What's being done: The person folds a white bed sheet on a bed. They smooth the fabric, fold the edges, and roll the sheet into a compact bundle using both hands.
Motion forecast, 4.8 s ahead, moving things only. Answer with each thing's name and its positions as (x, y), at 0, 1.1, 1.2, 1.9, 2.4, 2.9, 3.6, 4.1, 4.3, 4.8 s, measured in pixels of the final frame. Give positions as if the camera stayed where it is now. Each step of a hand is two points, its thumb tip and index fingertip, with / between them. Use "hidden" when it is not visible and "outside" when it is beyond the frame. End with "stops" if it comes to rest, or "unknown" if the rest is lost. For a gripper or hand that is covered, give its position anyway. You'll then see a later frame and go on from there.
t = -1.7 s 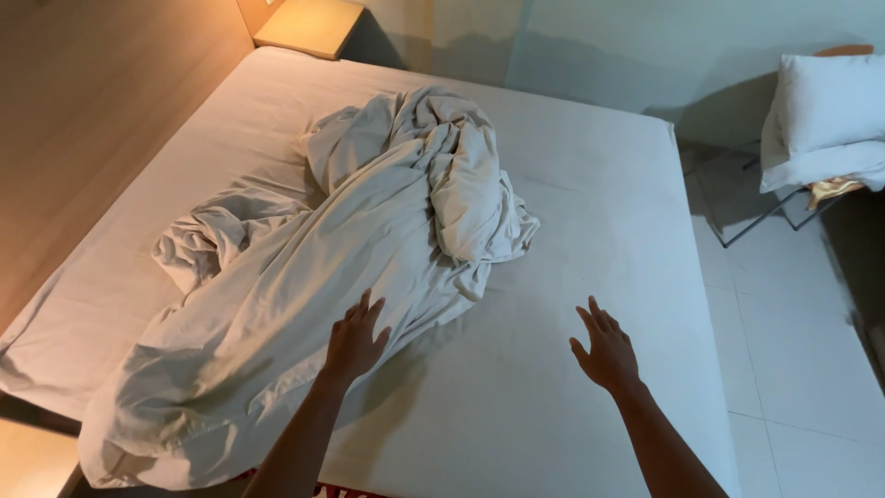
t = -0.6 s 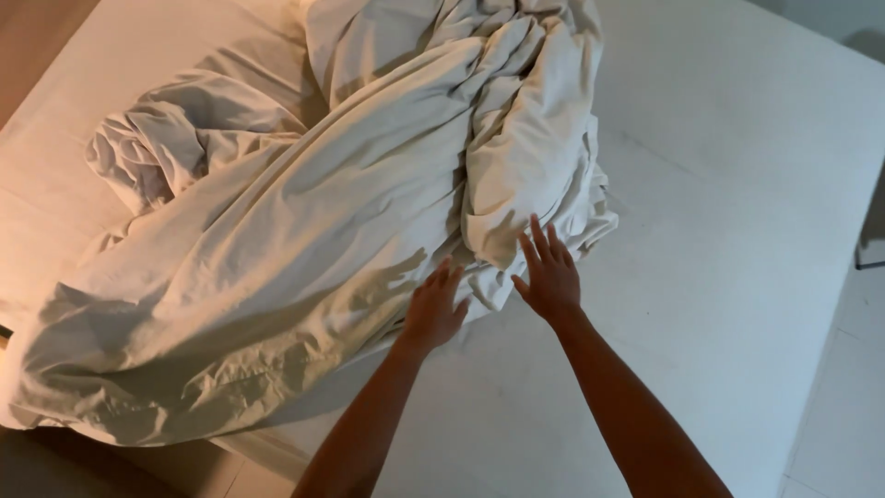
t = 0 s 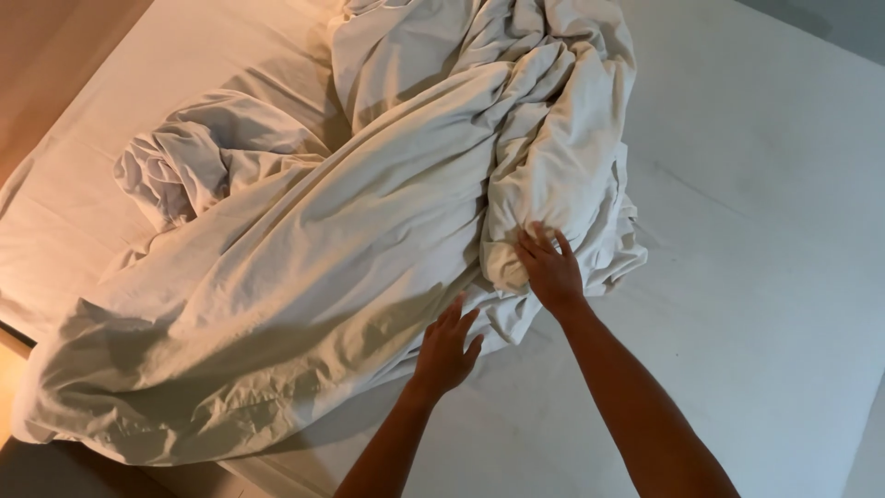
white bed sheet: (380, 214) (277, 304) (276, 326) (301, 426) outside outside outside outside outside outside
left hand: (481, 339)/(477, 309) (513, 447)/(466, 389) (510, 456)/(468, 399) outside outside outside outside outside outside outside
right hand: (533, 261)/(518, 241) (547, 452)/(525, 413) (563, 472)/(542, 435) outside outside outside outside outside outside outside

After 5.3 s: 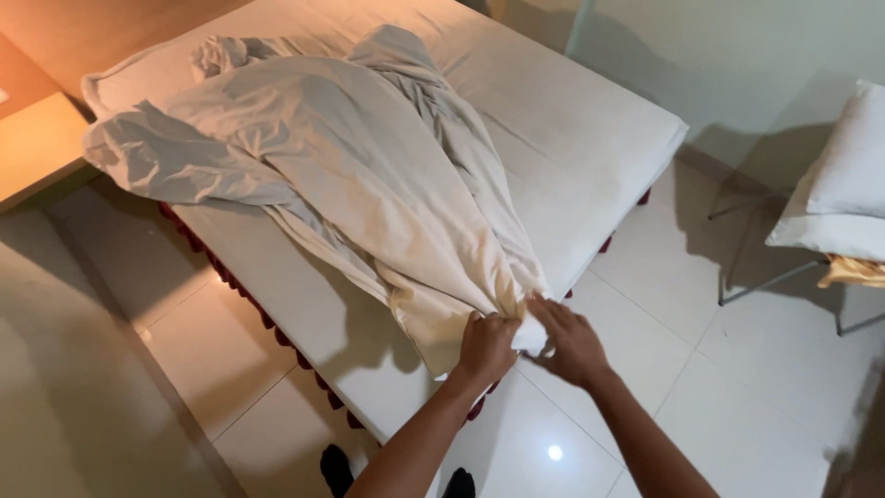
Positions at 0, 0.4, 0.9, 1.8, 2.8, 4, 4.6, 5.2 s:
white bed sheet: (346, 159) (350, 162) (344, 169) (341, 175) (341, 183) (327, 180) (340, 191) (341, 186)
left hand: (506, 343)/(518, 324) (505, 355)/(512, 314) (451, 333)/(463, 309) (460, 349)/(468, 300) (483, 325)/(483, 325) (362, 268)/(379, 243) (411, 295)/(420, 288) (417, 307)/(418, 298)
right hand: (537, 355)/(528, 293) (540, 341)/(520, 307) (547, 338)/(527, 304) (544, 338)/(529, 297) (490, 338)/(507, 295) (540, 328)/(523, 279) (523, 309)/(522, 286) (503, 302)/(498, 287)

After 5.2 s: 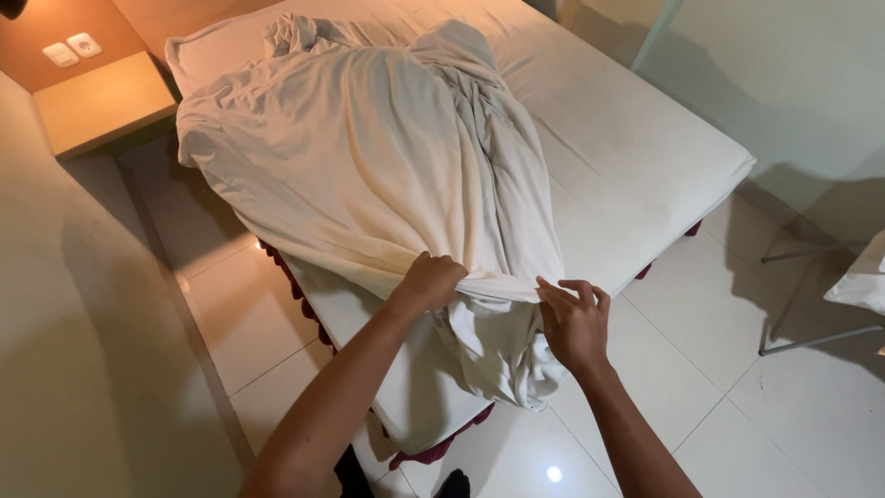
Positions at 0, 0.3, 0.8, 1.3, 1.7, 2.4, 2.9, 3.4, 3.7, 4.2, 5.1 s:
white bed sheet: (394, 166) (389, 162) (383, 162) (383, 170) (377, 169) (397, 175) (405, 149) (429, 144) (425, 139) (354, 178) (354, 178)
left hand: (452, 295)/(455, 285) (476, 299)/(470, 293) (478, 293)/(487, 281) (491, 319)/(495, 305) (424, 307)/(436, 295) (459, 311)/(469, 300) (411, 274)/(417, 271) (449, 231)/(445, 238) (467, 232)/(466, 216) (471, 239)/(465, 214) (466, 259)/(456, 231)
right hand: (542, 301)/(539, 285) (541, 307)/(536, 286) (537, 308)/(533, 287) (524, 321)/(519, 301) (533, 322)/(528, 302) (491, 318)/(480, 296) (510, 295)/(499, 271) (562, 267)/(557, 245) (556, 264)/(569, 235) (582, 260)/(593, 232) (641, 270)/(656, 238)

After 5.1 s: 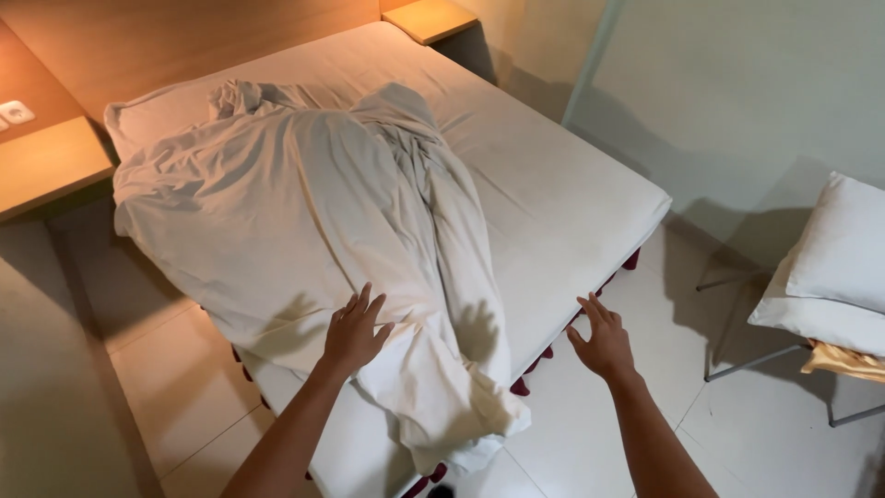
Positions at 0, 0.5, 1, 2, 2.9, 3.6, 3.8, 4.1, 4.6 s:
white bed sheet: (325, 235) (325, 235) (325, 235) (325, 235) (325, 235) (325, 235) (325, 235) (325, 235) (362, 242)
left hand: (391, 326)/(381, 295) (428, 268)/(415, 243) (467, 240)/(447, 218) (500, 197)/(472, 190) (511, 187)/(486, 188) (482, 214)/(460, 221) (468, 223)/(446, 225) (459, 228)/(432, 217) (452, 239)/(425, 228)
right hand: (568, 331)/(581, 298) (599, 271)/(606, 240) (630, 218)/(629, 191) (613, 129)/(601, 108) (540, 110)/(521, 95) (485, 147)/(466, 139) (475, 168)/(457, 158) (466, 188)/(445, 177) (456, 206)/(428, 192)

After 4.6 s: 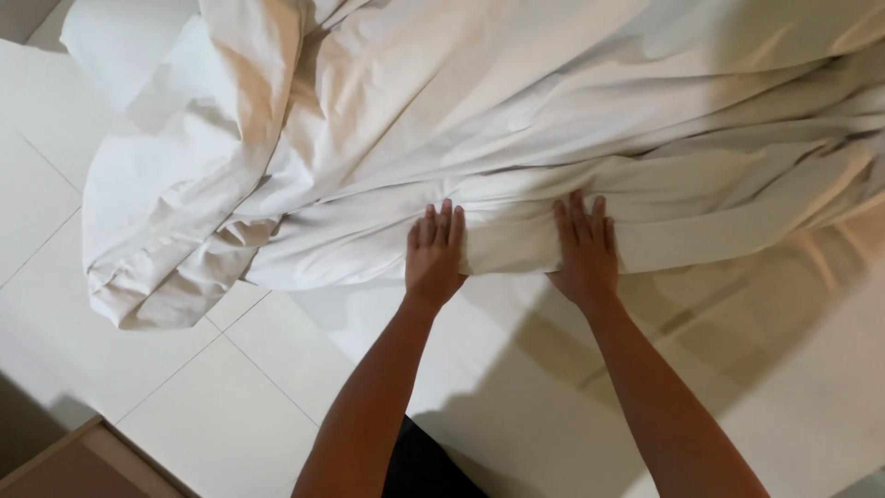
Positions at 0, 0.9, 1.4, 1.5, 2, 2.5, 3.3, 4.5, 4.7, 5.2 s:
white bed sheet: (484, 104) (487, 76) (479, 50) (474, 46) (472, 61) (473, 77) (478, 81) (496, 69) (506, 63) (455, 29)
left hand: (461, 265)/(455, 207) (456, 283)/(461, 259) (458, 323)/(468, 304) (448, 327)/(464, 306) (439, 248)/(431, 241) (474, 281)/(466, 224) (463, 271)/(469, 227) (486, 323)/(494, 306) (430, 291)/(439, 272) (357, 368)/(378, 325)
right hand: (545, 268)/(559, 201) (565, 291)/(553, 247) (573, 320)/(561, 283) (567, 316)/(557, 281) (546, 240)/(584, 201) (543, 242)/(558, 206) (536, 273)/(539, 219) (582, 371)/(562, 325) (592, 379)/(565, 334) (580, 384)/(554, 333)

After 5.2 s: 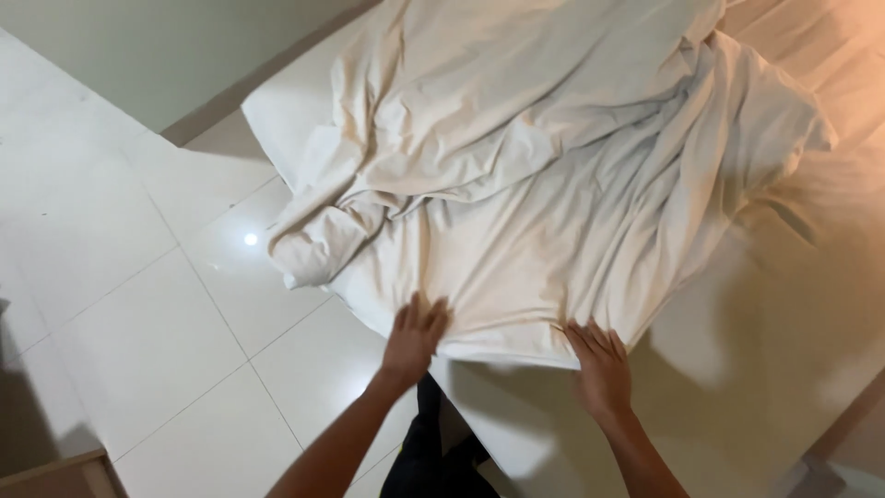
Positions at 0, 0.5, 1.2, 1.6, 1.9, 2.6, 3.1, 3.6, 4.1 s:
white bed sheet: (526, 138) (509, 131) (487, 142) (485, 140) (495, 143) (493, 169) (517, 171) (540, 168) (526, 161)
left hand: (424, 340)/(445, 309) (458, 364)/(468, 336) (390, 295)/(371, 261) (371, 331)/(376, 289) (378, 372)/(383, 336) (380, 402)/(393, 364) (532, 403)/(529, 343) (512, 407)/(536, 363) (487, 391)/(506, 341)
right hand: (584, 369)/(568, 326) (473, 365)/(474, 312) (480, 373)/(469, 321) (526, 385)/(508, 330) (536, 387)/(518, 335) (557, 407)/(529, 363) (555, 403)/(542, 362) (550, 376)/(556, 338) (600, 341)/(607, 294)

